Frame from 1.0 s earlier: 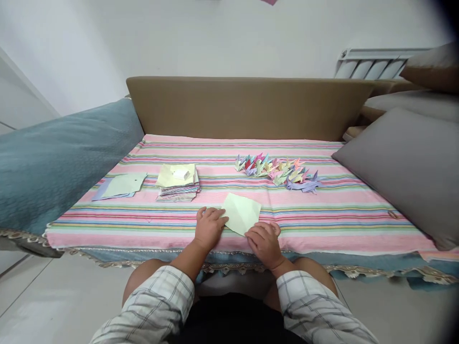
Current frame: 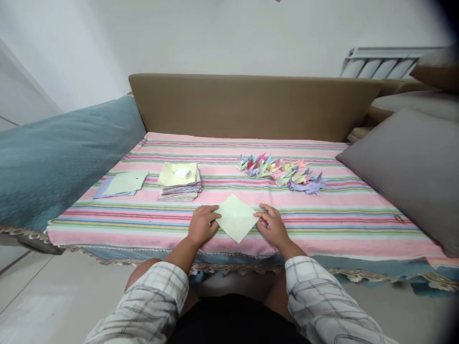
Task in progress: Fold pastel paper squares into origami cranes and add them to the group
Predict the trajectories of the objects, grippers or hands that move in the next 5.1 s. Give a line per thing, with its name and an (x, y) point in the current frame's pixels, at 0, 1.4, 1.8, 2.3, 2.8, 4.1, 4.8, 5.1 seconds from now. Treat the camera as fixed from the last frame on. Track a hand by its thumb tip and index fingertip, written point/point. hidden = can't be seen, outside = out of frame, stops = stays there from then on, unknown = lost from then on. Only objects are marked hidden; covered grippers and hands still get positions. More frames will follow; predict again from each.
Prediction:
pale green origami paper: (236, 217) (233, 207) (233, 205) (233, 206) (233, 208) (235, 220) (234, 220) (234, 214)
left hand: (215, 220)/(221, 217) (214, 212)/(211, 210) (249, 244)/(252, 223) (250, 243)/(251, 224) (235, 244)/(233, 220) (208, 221)/(215, 221) (235, 249)/(233, 227) (239, 243)/(245, 236)
right hand: (259, 222)/(254, 215) (253, 211)/(258, 218) (252, 211)/(258, 216) (259, 214)/(258, 209) (261, 217)/(256, 210) (257, 217)/(254, 219) stops

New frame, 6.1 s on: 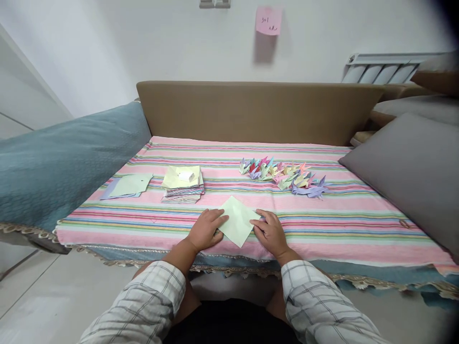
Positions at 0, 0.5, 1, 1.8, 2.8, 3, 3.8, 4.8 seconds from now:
pale green origami paper: (237, 221) (239, 220) (239, 218) (239, 212) (238, 212) (237, 211) (240, 215) (239, 217)
left hand: (219, 231)/(228, 218) (226, 232)/(236, 228) (222, 225)/(224, 217) (230, 219)/(233, 212) (222, 218)/(220, 209) (218, 219)/(221, 218) (221, 219)/(223, 219) (229, 209)/(224, 217)
right hand: (256, 226)/(249, 222) (253, 230)/(245, 219) (259, 226)/(253, 222) (258, 218)/(264, 224) (257, 222)/(261, 220) (261, 222)/(259, 221) (262, 221)/(260, 219) (243, 223)/(240, 217)

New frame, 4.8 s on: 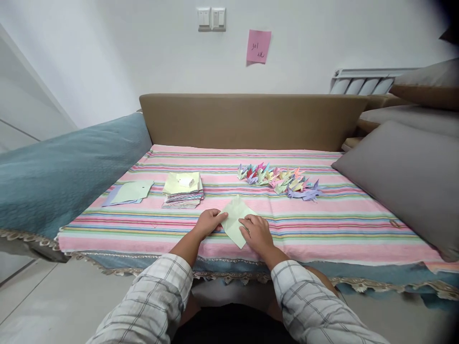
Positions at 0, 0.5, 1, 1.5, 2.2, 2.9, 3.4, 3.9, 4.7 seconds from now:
left hand: (227, 213)/(223, 221) (233, 228)/(232, 227) (233, 221)/(231, 216) (238, 234)/(238, 223) (237, 228)/(232, 214) (232, 229)/(229, 210) (232, 230)/(229, 210) (233, 229)/(235, 215) (231, 232)/(241, 224)
right hand: (241, 227)/(238, 221) (241, 227)/(238, 221) (241, 220)/(237, 214) (245, 220)/(243, 221) (239, 227)/(237, 223) (265, 206)/(259, 199) (262, 205)/(250, 200) (252, 213)/(243, 207) (246, 222)/(243, 223)

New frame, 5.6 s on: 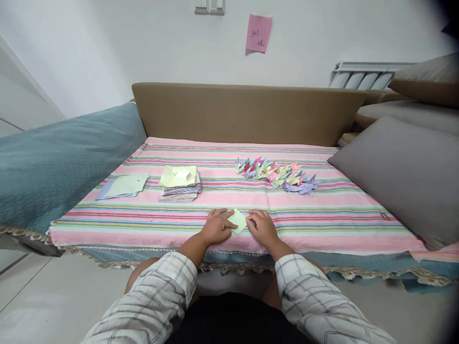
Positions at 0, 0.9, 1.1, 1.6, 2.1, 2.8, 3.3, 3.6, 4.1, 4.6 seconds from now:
left hand: (228, 230)/(238, 227) (233, 233)/(236, 216) (229, 235)/(231, 218) (229, 236)/(230, 218) (221, 228)/(224, 214) (227, 228)/(225, 218) (224, 223)/(228, 217) (229, 218)/(228, 217) (232, 223)/(235, 218) (234, 222)/(236, 218)
right hand: (249, 220)/(246, 222) (249, 220)/(246, 222) (249, 220)/(246, 222) (240, 219)/(232, 216) (242, 220)/(232, 217) (243, 218)/(238, 216) stops

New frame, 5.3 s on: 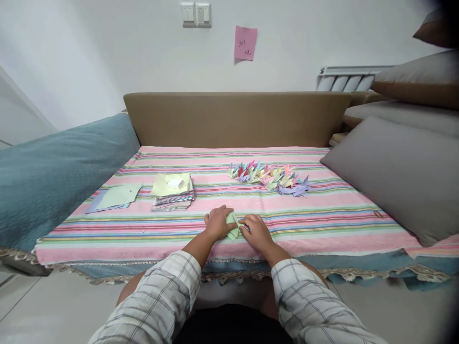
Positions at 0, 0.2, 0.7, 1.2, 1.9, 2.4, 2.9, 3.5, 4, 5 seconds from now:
left hand: (235, 225)/(233, 210) (233, 221)/(233, 213) (231, 219)/(232, 214) (235, 245)/(235, 227) (236, 232)/(235, 229) (237, 230)/(236, 218) (236, 231)/(233, 214) (236, 231)/(235, 220) (236, 230)/(236, 220) (230, 228)/(227, 228)
right hand: (241, 227)/(238, 222) (241, 227)/(238, 223) (241, 226)/(238, 222) (242, 226)/(238, 222) (243, 228)/(239, 224) (245, 227)/(242, 226) (245, 227)/(241, 226) (245, 226)/(241, 223) (241, 220)/(244, 209) (244, 221)/(241, 216)

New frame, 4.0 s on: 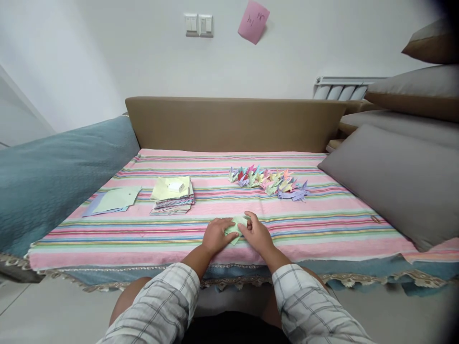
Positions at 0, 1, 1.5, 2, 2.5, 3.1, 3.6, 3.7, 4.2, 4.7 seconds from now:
left hand: (237, 234)/(236, 224) (231, 233)/(227, 233) (228, 235)/(226, 236) (229, 226)/(231, 224) (224, 228)/(231, 225) (239, 234)/(240, 223) (238, 234)/(240, 228) (238, 234)/(240, 229) (238, 235)/(241, 229) (239, 235)/(243, 233)
right hand: (242, 225)/(244, 214) (244, 225)/(241, 220) (242, 223)/(239, 220) (244, 224)/(240, 220) (245, 224)/(240, 221) (259, 215)/(251, 214) (249, 233)/(244, 228) (246, 234)/(244, 229) (245, 227)/(248, 232) (250, 224)/(250, 230)

